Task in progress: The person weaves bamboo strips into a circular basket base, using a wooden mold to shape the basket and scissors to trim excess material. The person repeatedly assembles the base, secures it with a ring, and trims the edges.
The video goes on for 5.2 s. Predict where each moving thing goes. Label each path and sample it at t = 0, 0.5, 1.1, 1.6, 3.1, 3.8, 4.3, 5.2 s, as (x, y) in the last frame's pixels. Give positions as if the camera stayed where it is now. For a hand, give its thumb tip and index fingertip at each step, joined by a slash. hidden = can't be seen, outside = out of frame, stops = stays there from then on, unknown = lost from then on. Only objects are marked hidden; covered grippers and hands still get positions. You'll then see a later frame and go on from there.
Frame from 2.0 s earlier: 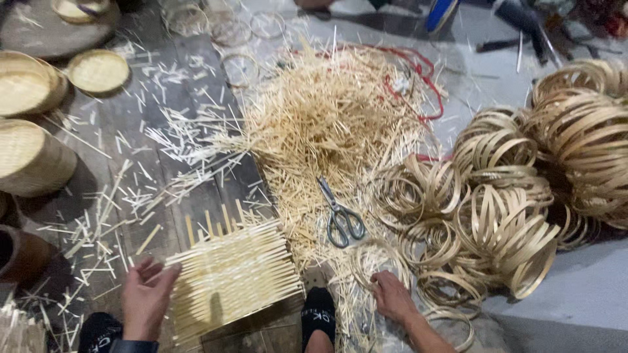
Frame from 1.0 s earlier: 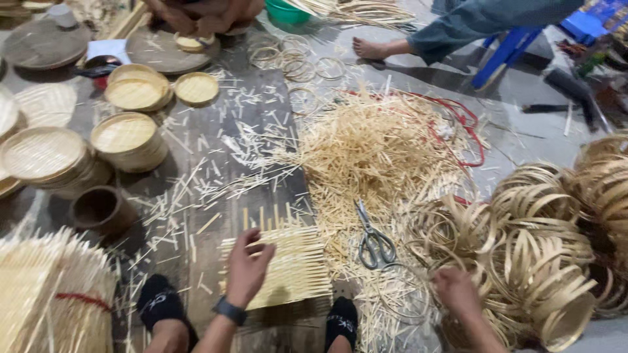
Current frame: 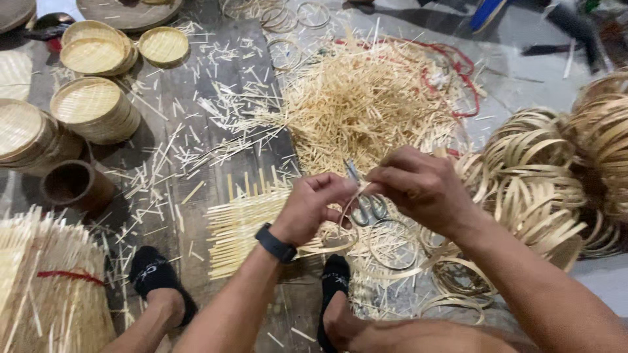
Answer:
woven bamboo mat: (247, 227) (247, 227) (247, 227) (247, 227) (249, 228) (254, 230) (260, 230) (264, 221)
bamboo ring: (378, 230) (325, 245) (278, 230) (244, 218) (258, 234) (260, 232) (265, 235) (270, 238)
left hand: (348, 182)/(354, 188) (265, 165)/(272, 210) (232, 192)/(230, 213) (181, 206)/(194, 215) (228, 236)/(224, 233) (231, 235)/(226, 233) (235, 240)/(230, 238) (256, 217)/(257, 212)
right hand: (367, 189)/(372, 179) (284, 208)/(293, 202) (307, 184)/(301, 202) (325, 246)/(331, 239) (282, 214)/(286, 211) (289, 218)/(291, 215) (290, 221)/(294, 218) (261, 279)/(255, 235)

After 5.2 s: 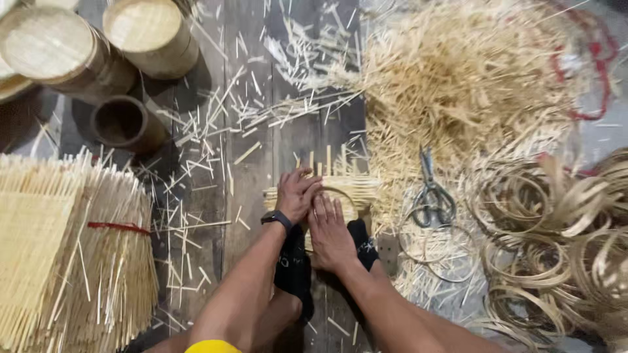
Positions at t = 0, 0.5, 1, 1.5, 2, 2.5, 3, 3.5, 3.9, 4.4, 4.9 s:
woven bamboo mat: (336, 198) (333, 198) (335, 196) (319, 220) (318, 222) (311, 221) (355, 193) (321, 229) (329, 235) (342, 229) (354, 224)
bamboo ring: (329, 211) (326, 210) (328, 210) (319, 217) (318, 219) (312, 219) (355, 194) (322, 229) (330, 235) (342, 227) (354, 220)
round wooden mold: hidden hidden hidden hidden hidden hidden hidden (319, 226) (335, 229) (346, 224) (358, 219)
metal scissors: (430, 191) (430, 191) (430, 191) (430, 191) (430, 191) (430, 191) (430, 191) (430, 191) (446, 201) (439, 200) (422, 229)
left hand: (318, 184)/(319, 177) (315, 183)/(316, 176) (316, 181)/(317, 177) (313, 178)/(309, 183) (294, 174)/(285, 174) (284, 192)/(285, 199) (347, 194)/(342, 173) (305, 234)/(302, 214) (348, 239)/(317, 205) (349, 246)/(353, 197) (364, 237)/(347, 197)
right hand: (312, 252)/(314, 205) (304, 252)/(311, 206) (308, 254)/(310, 212) (326, 179)/(324, 180) (312, 166)/(308, 178) (291, 182)/(306, 192) (479, 222)/(486, 205) (400, 258)/(405, 239) (421, 229)/(429, 226) (425, 227)/(442, 209) (407, 240)/(422, 226)

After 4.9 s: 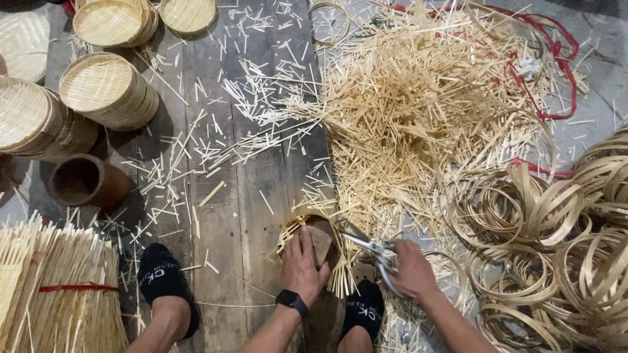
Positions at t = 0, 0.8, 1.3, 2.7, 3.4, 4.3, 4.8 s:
woven bamboo mat: (314, 251) (309, 251) (308, 253) (310, 253) (301, 254) (303, 254) (307, 257)
bamboo ring: (312, 247) (308, 249) (308, 251) (310, 253) (301, 254) (303, 254) (307, 257)
round wooden mold: (316, 245) (312, 246) (311, 250) (313, 252) (306, 255) (307, 256) (310, 259)
metal scissors: (375, 251) (368, 243) (364, 237) (347, 239) (353, 235) (351, 237) (390, 210)
left hand: (326, 264)/(302, 225) (318, 270)/(305, 227) (307, 269)/(317, 229) (323, 275)/(318, 231) (297, 276)/(311, 231) (310, 282)/(314, 241) (318, 285)/(313, 238)
right hand: (373, 261)/(390, 245) (376, 253)/(386, 241) (369, 249)/(383, 236) (365, 243)/(372, 240) (359, 245)/(372, 239) (363, 243)/(371, 230) (382, 228)/(401, 232)

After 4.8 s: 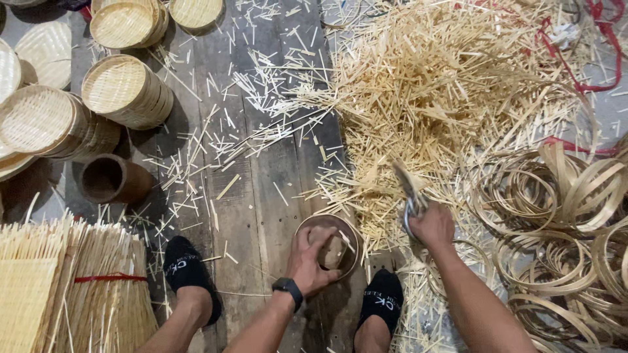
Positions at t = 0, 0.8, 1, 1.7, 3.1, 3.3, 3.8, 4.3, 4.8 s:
woven bamboo mat: (328, 247) (331, 257) (330, 257) (329, 249) (337, 214) (332, 210) (298, 241) (242, 15) (242, 15)
woven bamboo mat: (25, 294) (25, 294) (25, 294) (25, 294) (25, 294) (25, 294) (25, 294) (25, 294) outside
bamboo ring: (328, 247) (331, 257) (330, 257) (329, 249) (337, 214) (332, 210) (298, 241) (242, 15) (242, 15)
round wooden mold: (331, 249) (335, 258) (332, 260) (327, 251) (336, 243) (332, 245) (375, 255) (329, 244) (293, 242)
left hand: (340, 274)/(334, 228) (333, 225)/(328, 218) (311, 229)/(305, 225) (301, 248)/(301, 245) (313, 221)/(316, 216) (306, 219)/(310, 213) (263, 256)/(263, 253) (309, 242)/(311, 242) (82, 277)/(45, 279)
right hand: (405, 217)/(426, 220) (353, 238)/(357, 239) (358, 250)/(366, 249) (356, 257)/(355, 254) (331, 249)/(348, 232) (329, 249)/(345, 234) (387, 257)/(384, 240) (369, 234)/(351, 231) (351, 238)/(348, 242)

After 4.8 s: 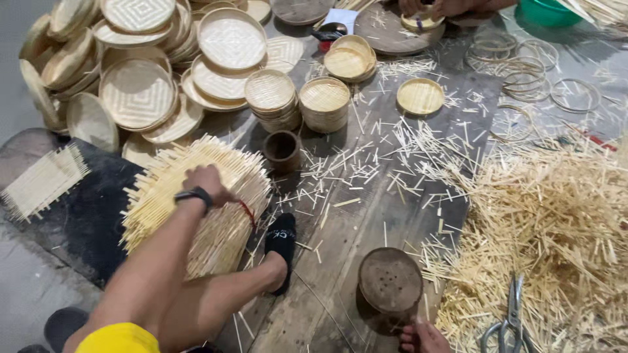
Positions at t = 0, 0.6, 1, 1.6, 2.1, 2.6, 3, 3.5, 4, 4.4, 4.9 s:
woven bamboo mat: (177, 191) (256, 134) (379, 287) (382, 278) (382, 278) (401, 273) stops
bamboo ring: outside outside outside outside outside outside outside outside outside (434, 313) (432, 276)
left hand: (234, 200)/(214, 187) (248, 160)/(247, 165) (371, 329)/(388, 315) (356, 265)/(353, 259) (342, 256)/(328, 237) (352, 223)/(333, 202) (521, 327)/(526, 324) (456, 270)/(440, 323) (430, 254)/(433, 292) (416, 237)/(412, 249) (392, 213)/(400, 234)
right hand: (416, 313)/(407, 315) (427, 305)/(410, 306) (429, 304)/(423, 300) (415, 297)/(423, 294) outside outside outside (447, 332)/(456, 319) (432, 299)/(452, 290) (507, 291)/(477, 294) (510, 293)/(481, 298)

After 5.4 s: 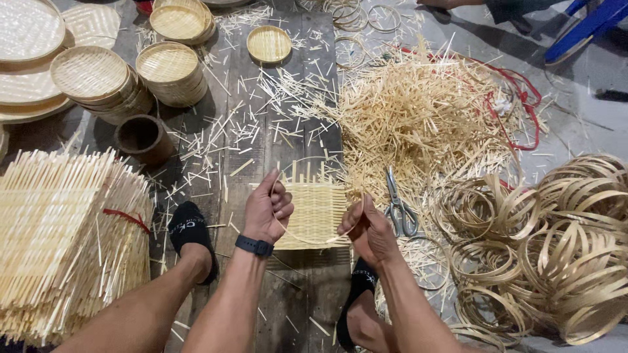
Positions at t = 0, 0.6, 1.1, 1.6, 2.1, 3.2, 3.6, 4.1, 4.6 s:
woven bamboo mat: (312, 214) (307, 226) (306, 222) (308, 227) (305, 226) (309, 231) (308, 228) (314, 239) (314, 231)
bamboo ring: (314, 201) (307, 228) (305, 224) (309, 231) (306, 234) (309, 240) (305, 233) (309, 241) (309, 237)
metal scissors: (397, 205) (397, 205) (397, 205) (397, 205) (397, 205) (397, 205) (397, 205) (403, 211) (417, 248)
left hand: (273, 169)/(274, 186) (278, 220)/(274, 216) (280, 219)/(276, 217) (280, 224)/(275, 221) (279, 220)/(277, 221) (305, 197)/(300, 206) (307, 196)/(301, 198) (298, 261)/(308, 257) (338, 237)/(301, 211)
right hand: (370, 196)/(359, 216) (334, 218)/(340, 214) (338, 216)/(340, 213) (338, 222)/(340, 221) (323, 236)/(332, 211) (315, 197)/(314, 197) (361, 182)/(360, 193) (399, 234)/(405, 231) (414, 260)/(423, 257)

